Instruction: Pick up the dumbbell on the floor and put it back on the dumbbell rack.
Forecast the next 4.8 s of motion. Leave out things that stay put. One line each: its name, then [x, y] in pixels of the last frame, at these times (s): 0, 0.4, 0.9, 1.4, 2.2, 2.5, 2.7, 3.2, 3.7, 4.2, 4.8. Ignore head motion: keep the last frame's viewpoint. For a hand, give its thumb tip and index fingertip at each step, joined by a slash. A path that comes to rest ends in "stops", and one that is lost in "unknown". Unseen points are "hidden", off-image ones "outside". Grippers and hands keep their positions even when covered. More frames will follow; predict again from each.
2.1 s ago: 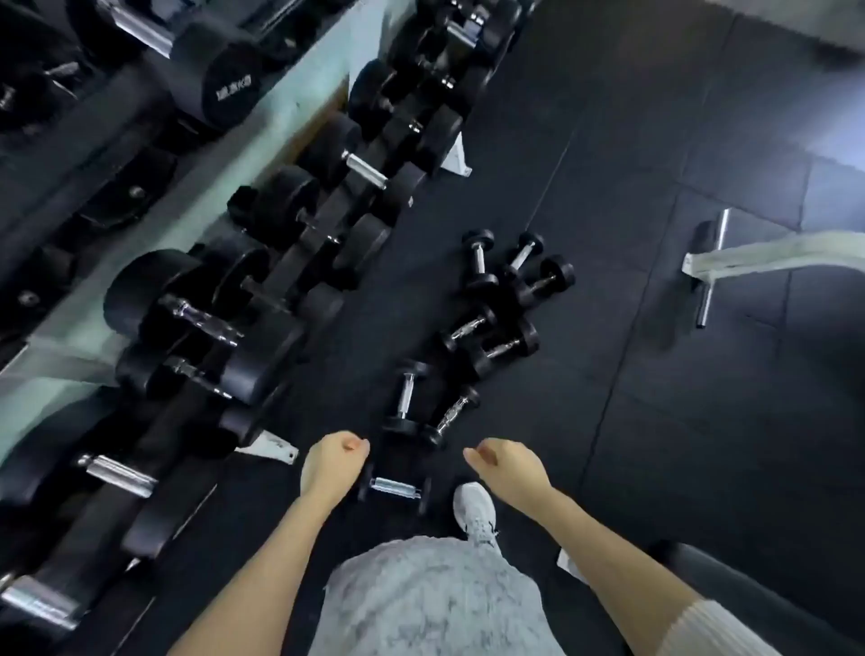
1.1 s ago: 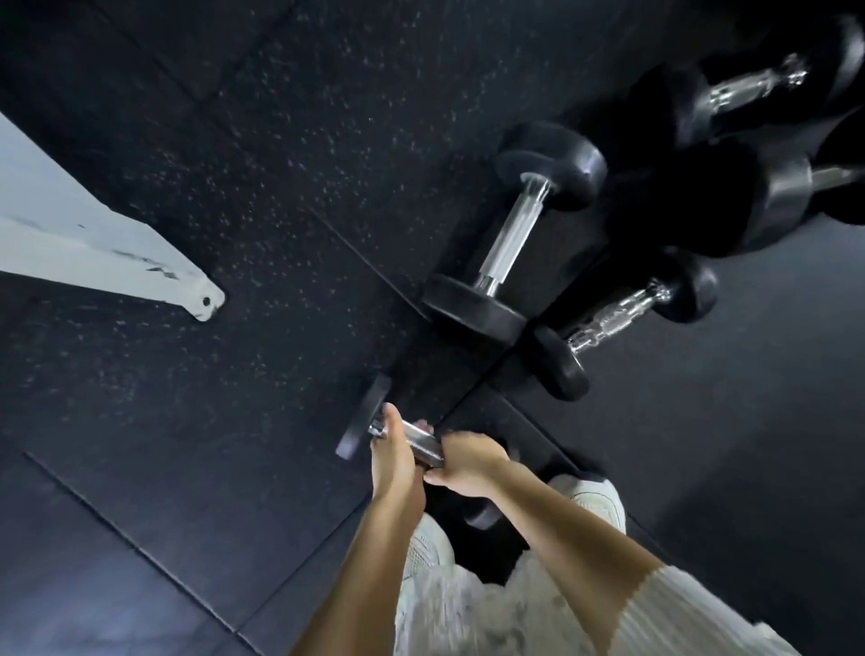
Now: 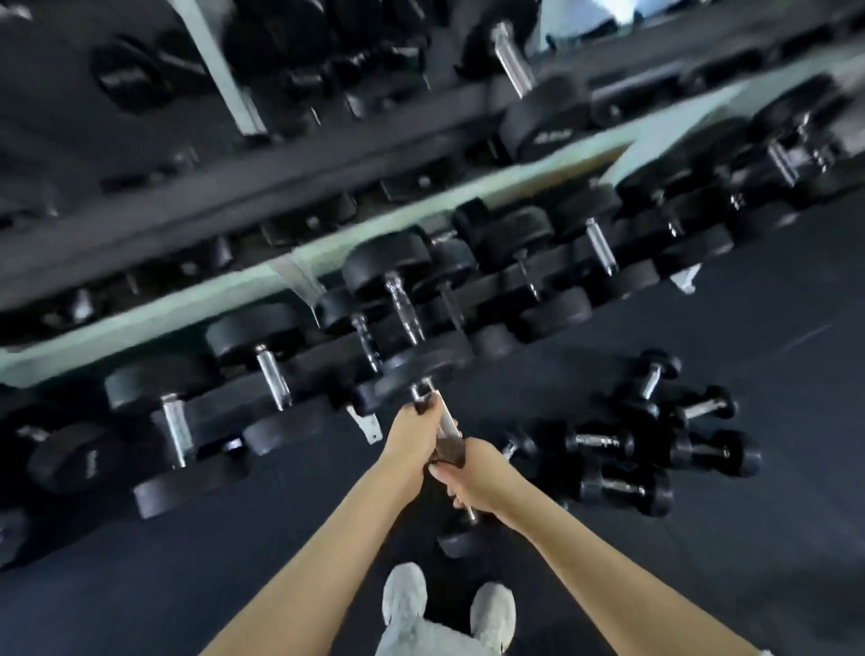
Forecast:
thin-headed black dumbbell with straight chrome handle: [447, 453] [312, 302] [86, 210] [5, 237] outside outside stops
left hand: [434, 398]/[452, 422] [293, 245]/[313, 266] [80, 154]/[97, 183] outside/[20, 214] outside/[14, 224] outside outside [306, 241]/[311, 256] [557, 410]/[553, 424] [551, 478]/[546, 485] [547, 485]/[548, 509]
right hand: [431, 465]/[441, 474] [290, 315]/[305, 329] [61, 220]/[61, 229] outside outside outside/[19, 272] [34, 245]/[39, 237] [370, 314]/[373, 326] [588, 490]/[587, 507] [543, 508]/[539, 520] [522, 503]/[514, 506]

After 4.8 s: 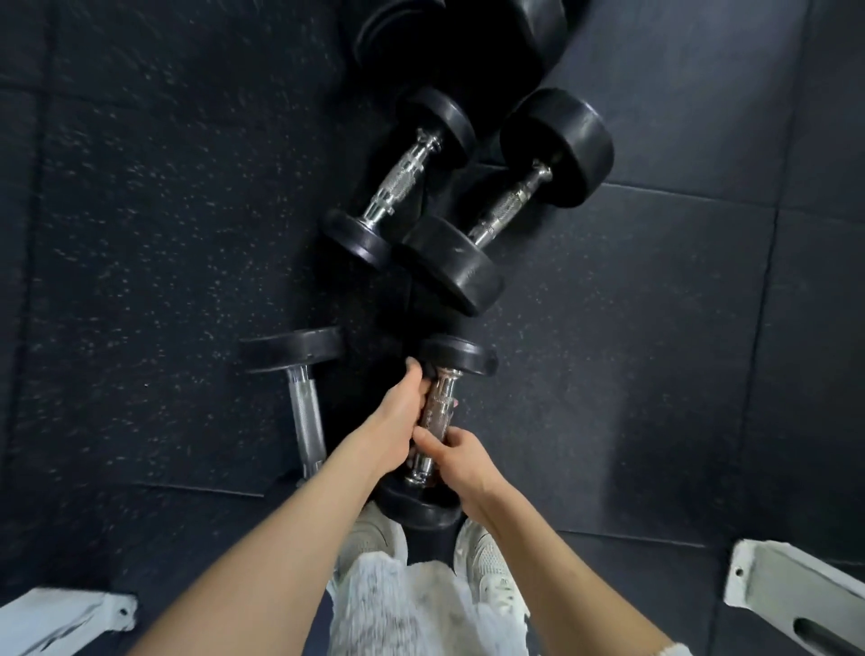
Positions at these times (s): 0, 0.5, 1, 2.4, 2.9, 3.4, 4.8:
small black dumbbell with contoured chrome handle: [434, 426] outside hidden hidden hidden hidden hidden
left hand: [415, 355]/[458, 382] [519, 370]/[633, 461] unknown

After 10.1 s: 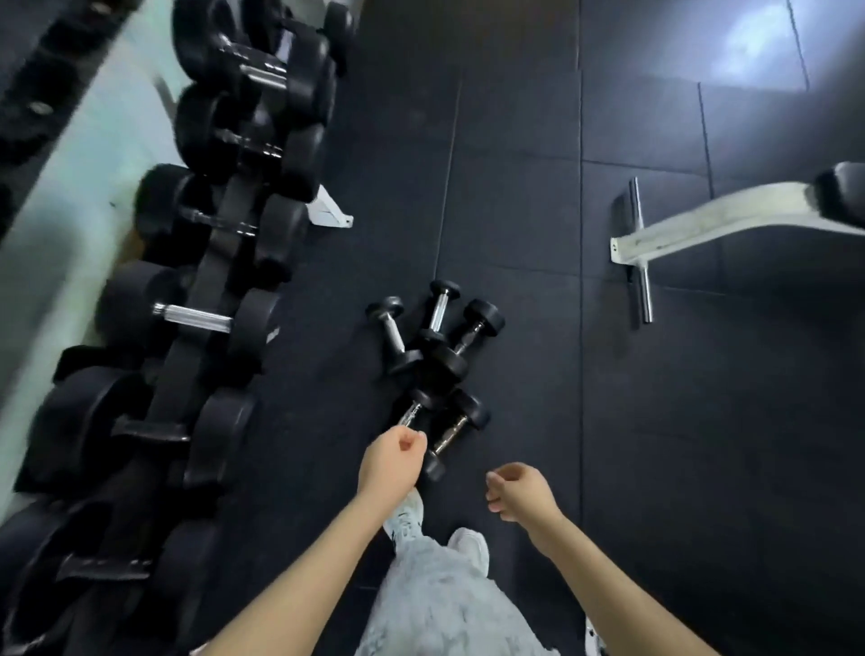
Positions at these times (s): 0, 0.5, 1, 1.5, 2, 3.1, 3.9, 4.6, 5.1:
large black dumbbell with tarnished contoured handle: [450, 434] [450, 434] [448, 437] [451, 440] [449, 425] outside outside outside outside
left hand: [421, 434]/[426, 446] [437, 416]/[437, 432] [440, 417]/[436, 438] [441, 424]/[437, 442] [448, 412]/[441, 429] outside outside outside outside
right hand: [490, 477]/[487, 482] [475, 430]/[479, 438] [452, 416]/[448, 416] [452, 417]/[450, 421] [444, 383]/[442, 388] outside outside outside outside

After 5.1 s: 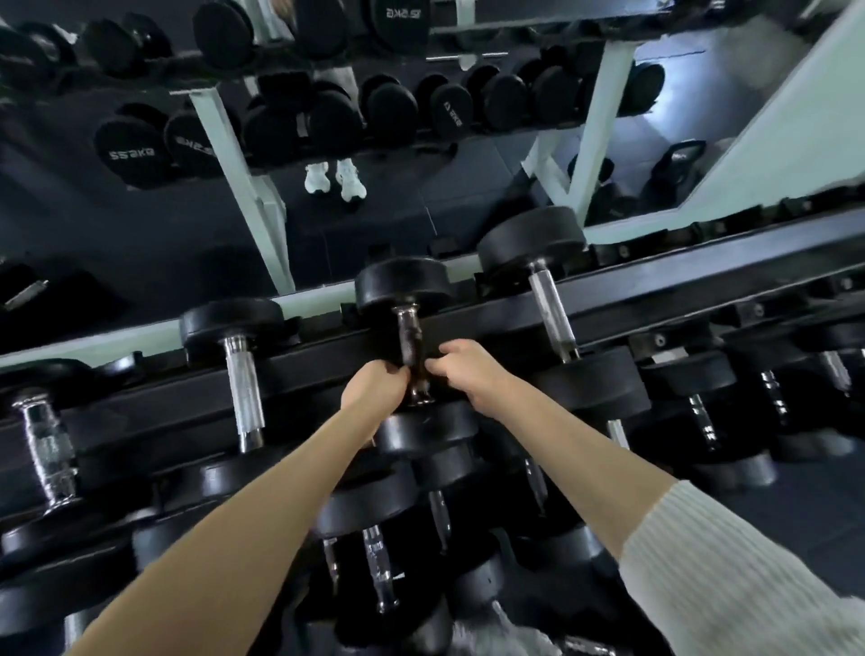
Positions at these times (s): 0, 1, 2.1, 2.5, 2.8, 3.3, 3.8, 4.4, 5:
small black dumbbell with contoured chrome handle: [594, 651] [594, 651] [594, 651] [584, 646] outside outside outside [789, 332] [671, 281]
left hand: [407, 365]/[404, 385] outside [594, 623]/[582, 625] [579, 621]/[573, 614] [612, 650]/[586, 649] outside outside [803, 316]/[771, 349] [674, 272]/[662, 296]
right hand: [425, 366]/[430, 356] outside outside [600, 639]/[596, 634] [622, 647]/[619, 645] outside outside [759, 303]/[774, 310] [649, 266]/[652, 265]

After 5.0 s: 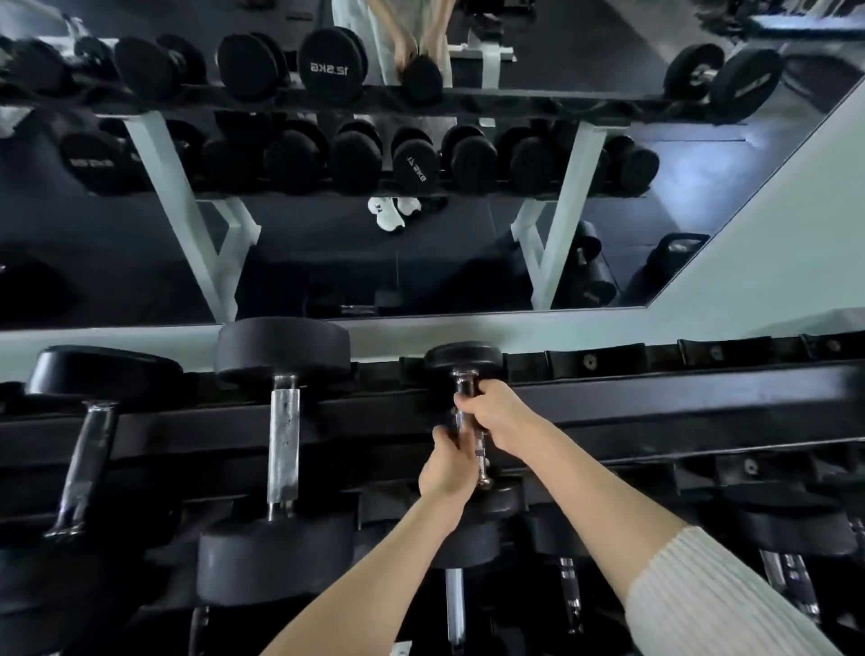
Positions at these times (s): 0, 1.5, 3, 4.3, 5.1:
large black dumbbell with tarnished contoured handle: outside outside outside outside [670, 539]
left hand: [467, 418]/[464, 441] outside outside outside [658, 508]/[629, 500]
right hand: [454, 400]/[453, 401] outside outside outside [622, 460]/[628, 473]

